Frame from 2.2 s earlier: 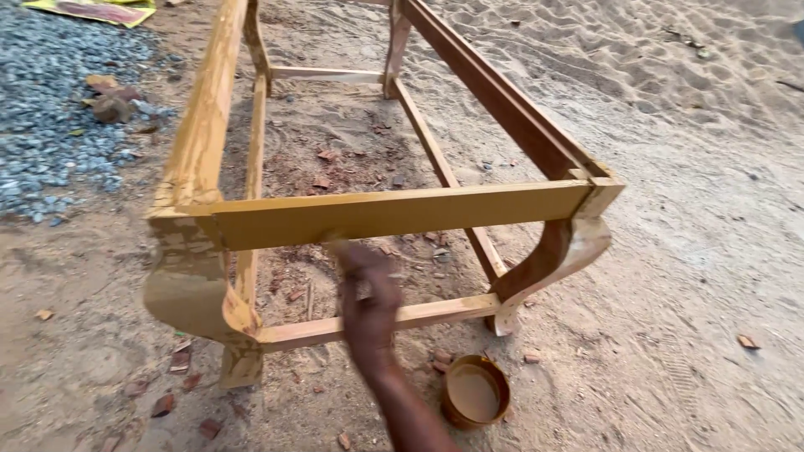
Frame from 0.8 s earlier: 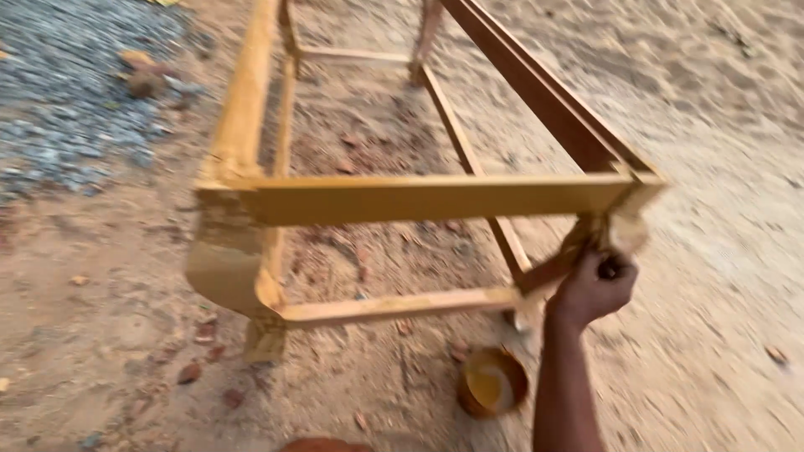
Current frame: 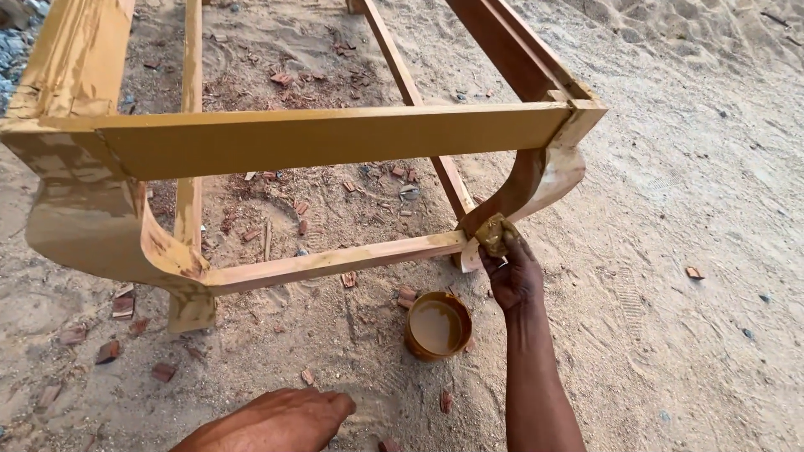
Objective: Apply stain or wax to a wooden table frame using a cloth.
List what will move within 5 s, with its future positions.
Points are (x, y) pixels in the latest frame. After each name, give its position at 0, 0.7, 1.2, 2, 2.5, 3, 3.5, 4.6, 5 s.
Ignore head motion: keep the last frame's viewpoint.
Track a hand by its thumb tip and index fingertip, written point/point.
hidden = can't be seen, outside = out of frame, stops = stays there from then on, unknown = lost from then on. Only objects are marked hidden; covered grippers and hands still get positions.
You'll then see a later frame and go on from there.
stain-soaked ochre cloth: (494, 234) (420, 251) (404, 244) (370, 252) (453, 212) (446, 238) (313, 265) (436, 315) (446, 312)
left hand: (324, 435)/(325, 423) (332, 447)/(332, 429) outside/(324, 432) outside/(330, 419) outside/(330, 429) outside/(317, 444) outside/(319, 431) outside outside
right hand: (506, 237)/(504, 228) (419, 256)/(410, 249) (411, 242)/(411, 222) (368, 240)/(364, 240) (455, 201)/(457, 199) (444, 240)/(441, 232) (320, 265)/(309, 270) (442, 317)/(434, 312) (450, 312)/(449, 310)

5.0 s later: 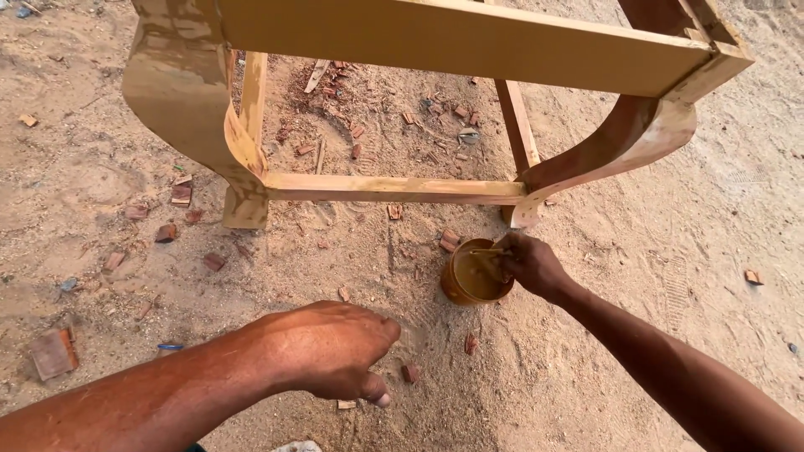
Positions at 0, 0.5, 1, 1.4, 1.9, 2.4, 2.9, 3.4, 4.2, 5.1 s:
stain-soaked ochre cloth: (492, 260) (476, 270) (516, 245) (539, 193) (521, 185) (520, 179) (458, 185) (531, 182) (399, 186) (502, 192)
left hand: (381, 410)/(372, 346) (379, 413)/(371, 349) (390, 393)/(391, 352) (413, 382)/(402, 354) (421, 379)/(407, 348) (416, 376)/(406, 345) (412, 377)/(402, 345) (402, 373)/(393, 343) (411, 380)/(396, 346) (364, 385)/(367, 347)
right hand: (497, 260)/(495, 258) (481, 270)/(479, 267) (529, 243)/(524, 235) (540, 194)/(544, 186) (518, 183)/(522, 182) (516, 178)/(520, 182) (460, 181)/(454, 187) (534, 177)/(531, 171) (402, 191)/(399, 189) (499, 186)/(496, 183)

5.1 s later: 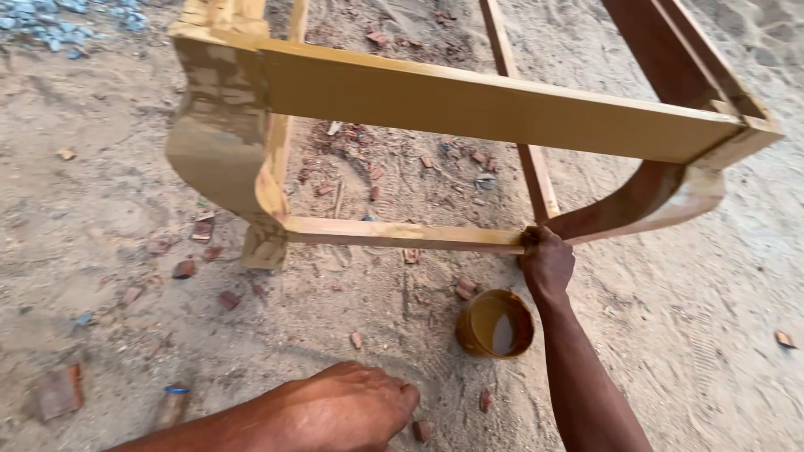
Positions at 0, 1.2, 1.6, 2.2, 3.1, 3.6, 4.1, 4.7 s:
stain-soaked ochre cloth: (528, 239) (325, 212) (286, 218) (327, 216) (303, 227) (295, 232) (299, 238) (289, 231)
right hand: (525, 233)/(522, 229) (329, 217)/(328, 195) (288, 228)/(288, 221) (333, 212)/(330, 194) (307, 219)/(307, 213) (301, 223)/(299, 217) (304, 224)/(303, 218) (299, 233)/(286, 237)

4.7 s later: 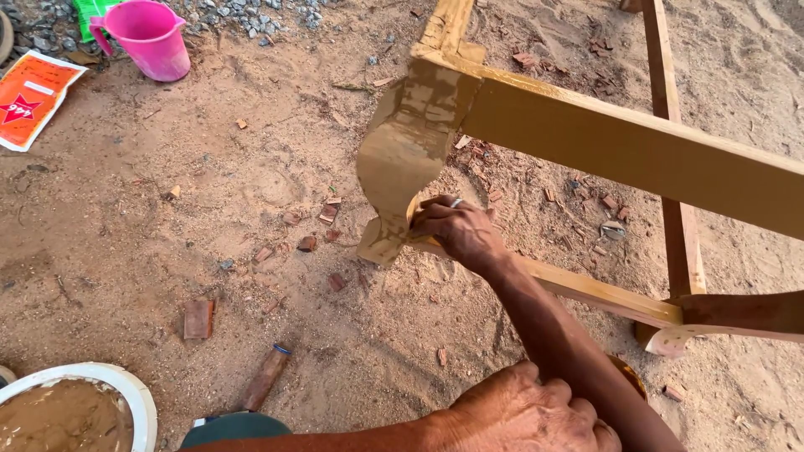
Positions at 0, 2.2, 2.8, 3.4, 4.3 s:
stain-soaked ochre cloth: (417, 226) (598, 365) (481, 227) (440, 228) (502, 239)
left hand: (582, 450)/(589, 426) (516, 419)/(514, 422) (515, 412)/(499, 419) (506, 404)/(491, 411) (495, 391)/(499, 420)
right hand: (426, 230)/(413, 231) (604, 367)/(596, 356) (482, 233)/(471, 220) (443, 231)/(434, 238) (493, 242)/(480, 241)

